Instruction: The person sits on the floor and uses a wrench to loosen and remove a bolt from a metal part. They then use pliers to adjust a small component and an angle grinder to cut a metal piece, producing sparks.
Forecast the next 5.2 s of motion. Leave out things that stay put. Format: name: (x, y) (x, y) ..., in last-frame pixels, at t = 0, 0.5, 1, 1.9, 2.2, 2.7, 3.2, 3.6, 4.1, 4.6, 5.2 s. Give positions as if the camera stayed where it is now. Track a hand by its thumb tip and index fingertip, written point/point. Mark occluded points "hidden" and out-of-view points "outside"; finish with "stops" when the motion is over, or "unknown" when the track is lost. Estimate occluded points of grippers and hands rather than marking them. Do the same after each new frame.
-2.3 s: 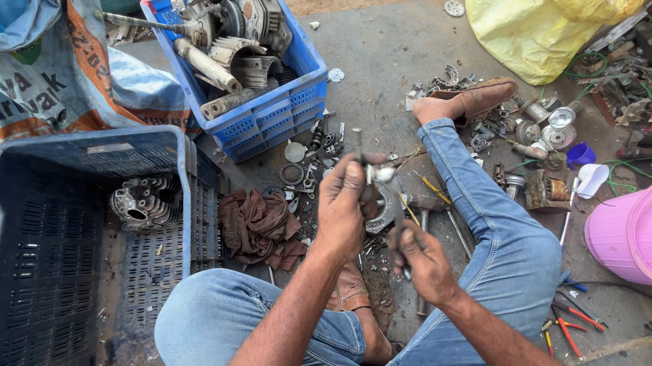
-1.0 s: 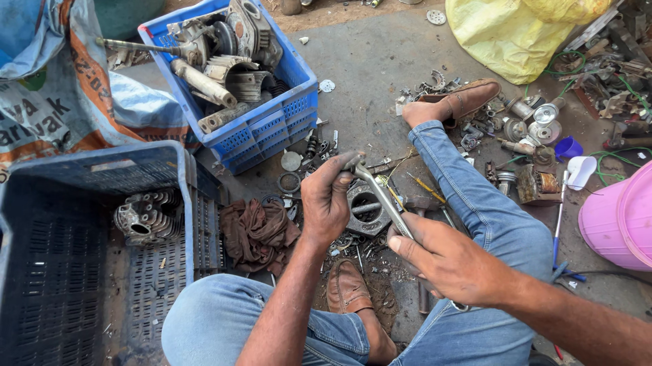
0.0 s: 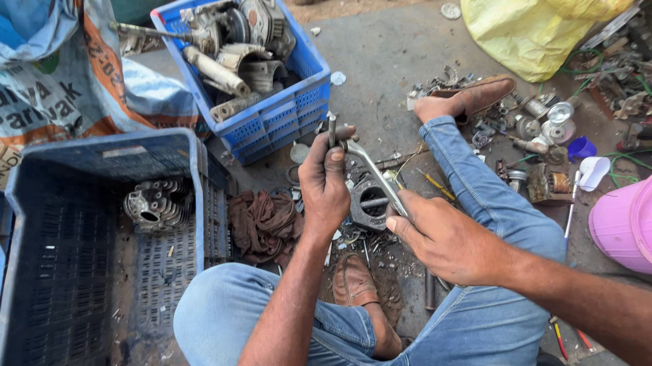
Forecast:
steel ring wrench: (398, 206) (390, 199) (390, 205) (380, 201) (394, 202) (415, 205) (401, 207) (397, 205) (377, 210) (371, 219) (398, 257)
small metal valve part with rod: (335, 145) (321, 139) (328, 142) (322, 147) (330, 146) (345, 151) (342, 149) (340, 149) (340, 152) (352, 170) (375, 208)
left hand: (339, 146)/(350, 133) (321, 136)/(333, 119) (328, 140)/(336, 120) (316, 141)/(336, 133) (327, 146)/(343, 130) (350, 154)/(354, 134) (347, 149)/(356, 137) (344, 145)/(358, 139) (343, 147)/(357, 145) (352, 160)/(368, 159) (368, 202)/(386, 197)
right hand: (391, 221)/(400, 220) (388, 215)/(390, 211) (380, 222)/(387, 215) (373, 214)/(388, 206) (390, 218)/(392, 210) (404, 218)/(404, 232) (393, 220)/(397, 216) (393, 223)/(399, 219) (372, 228)/(384, 226) (370, 238)/(380, 232) (394, 277)/(386, 259)

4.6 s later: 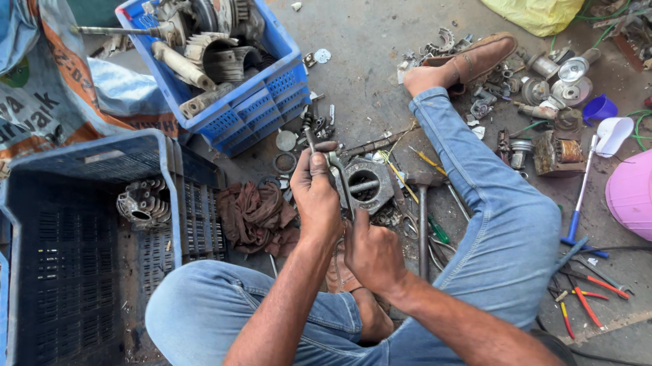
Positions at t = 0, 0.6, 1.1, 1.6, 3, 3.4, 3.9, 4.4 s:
steel ring wrench: (347, 206) (373, 244) (394, 263) (393, 281) (364, 249) (377, 265) (394, 270) (378, 261)
small metal valve part with rod: (320, 159) (342, 197) (374, 233) (369, 257) (297, 204) (305, 219) (316, 220) (313, 202)
left hand: (318, 149)/(336, 147) (333, 192)/(353, 186) (360, 228)/(387, 211) (356, 260)/(377, 241) (292, 207)/(301, 193) (310, 220)/(313, 200) (322, 221)/(326, 203) (311, 205)/(321, 189)
right hand: (346, 225)/(357, 218) (369, 264)/(361, 246) (400, 277)/(386, 289) (398, 291)/(383, 289) (371, 263)/(366, 284) (380, 283)/(374, 298) (387, 287)/(391, 300) (373, 284)/(381, 273)

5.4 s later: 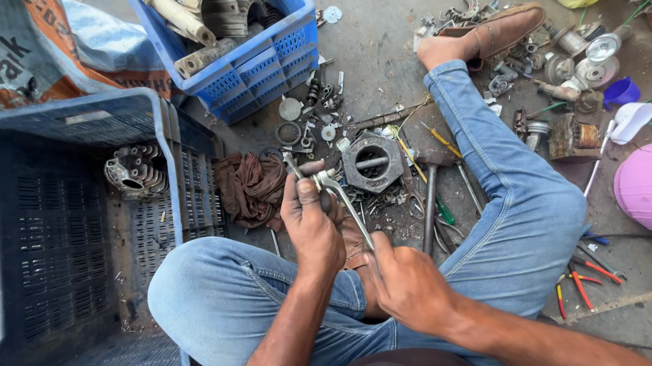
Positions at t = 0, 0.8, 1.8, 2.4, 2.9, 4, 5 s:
steel ring wrench: (367, 236) (367, 232) (409, 229) (416, 233) (411, 222) (405, 216) (437, 254)
small metal valve part with rod: (309, 181) (310, 185) (331, 189) (364, 180) (367, 172) (368, 168) (399, 192)
left hand: (304, 181)/(319, 170) (306, 184)/(322, 172) (318, 183)/(335, 183) (356, 174)/(367, 177) (369, 173)/(368, 175) (367, 167)/(363, 165) (401, 191)/(397, 168)
right hand: (367, 261)/(378, 250) (370, 254)/(380, 246) (405, 247)/(399, 236) (419, 252)/(405, 230) (412, 243)/(414, 218) (403, 235)/(417, 233) (435, 272)/(450, 273)

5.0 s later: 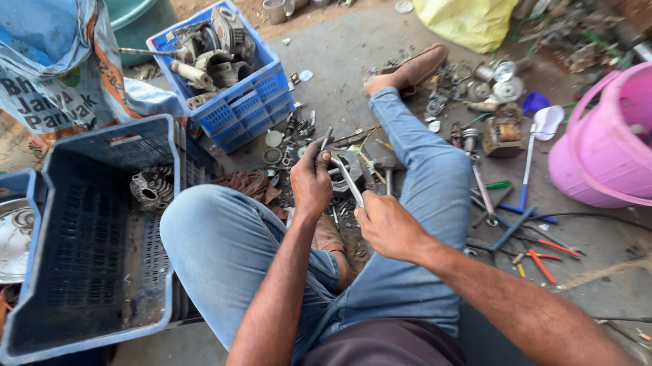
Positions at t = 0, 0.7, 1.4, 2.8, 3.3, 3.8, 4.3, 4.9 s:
steel ring wrench: (359, 197) (376, 186) (361, 188) (363, 186) (361, 176) (357, 179) (353, 173) (356, 187)
small metal valve part with rod: (325, 150) (343, 137) (342, 169) (340, 186) (337, 174) stops
left hand: (325, 148)/(323, 135) (339, 135)/(353, 139) (341, 168)/(342, 163) (339, 186)/(337, 181) (338, 176)/(336, 166) (337, 175)/(336, 172) (335, 174)/(334, 171) (332, 173)/(333, 172)
right hand: (357, 210)/(371, 213) (369, 201)/(375, 197) (358, 196)/(366, 199) (362, 194)/(373, 200) (363, 183)/(376, 188) (359, 187)/(371, 192) (359, 179)/(372, 181) (361, 197)/(369, 200)

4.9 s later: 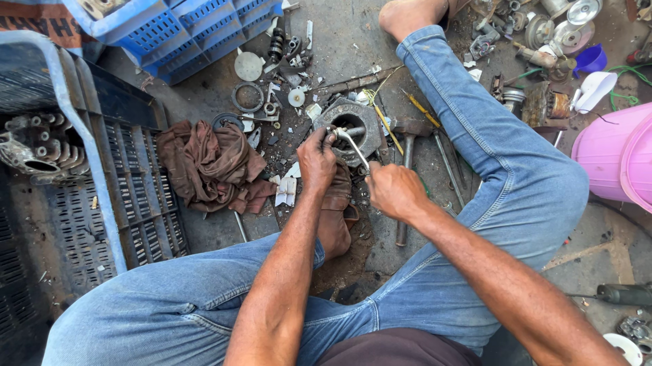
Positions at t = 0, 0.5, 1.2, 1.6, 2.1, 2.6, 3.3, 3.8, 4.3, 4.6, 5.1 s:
steel ring wrench: (364, 161) (357, 162) (355, 165) (356, 167) (347, 171) (347, 173) (349, 173) (349, 170) (362, 164) (364, 136) (355, 150)
small metal valve part with rod: (332, 135) (330, 132) (329, 132) (333, 133) (326, 133) (327, 133) (325, 134) (319, 134) (325, 134) (325, 133) (317, 130)
left hand: (330, 134)/(331, 130) (328, 134)/(328, 126) (327, 134)/(328, 125) (331, 136)/(329, 128) (324, 131)/(326, 125) (324, 132)/(327, 126) (321, 134)/(326, 129) (314, 133)/(324, 130) (322, 130)/(324, 127) (322, 131)/(324, 126) (315, 130)/(322, 123)
right hand: (371, 179)/(379, 182) (362, 182)/(367, 162) (359, 183)/(364, 162) (357, 184)/(362, 166) (346, 185)/(348, 180) (339, 186)/(351, 183) (361, 177)/(349, 195) (357, 180)/(355, 200) (366, 178)/(375, 180) (370, 145)/(384, 141) (371, 170)/(376, 168)

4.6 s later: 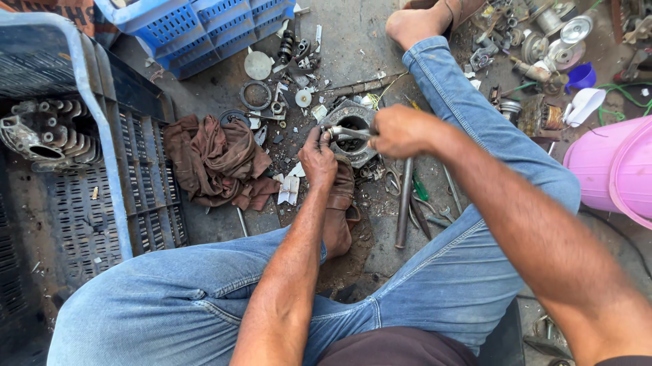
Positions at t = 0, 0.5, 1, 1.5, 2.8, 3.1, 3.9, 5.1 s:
steel ring wrench: (367, 136) (357, 150) (347, 163) (353, 159) (381, 155) (381, 154) (388, 130) (381, 145)
small metal valve part with rod: (327, 133) (320, 130) (316, 133) (320, 128) (343, 115) (345, 115) (344, 116) (349, 118)
left hand: (325, 131)/(327, 126) (318, 129)/(324, 123) (316, 131)/(320, 127) (317, 125)/(319, 120) (341, 111)/(343, 107) (341, 112)/(344, 107) (343, 113)/(346, 106) (347, 116)/(347, 111)
right hand: (373, 145)/(386, 142) (373, 170)/(377, 168) (362, 192)/(361, 166) (360, 181)/(358, 152) (384, 173)/(385, 148) (384, 172)/(385, 147) (395, 141)/(394, 131) (390, 172)/(392, 150)

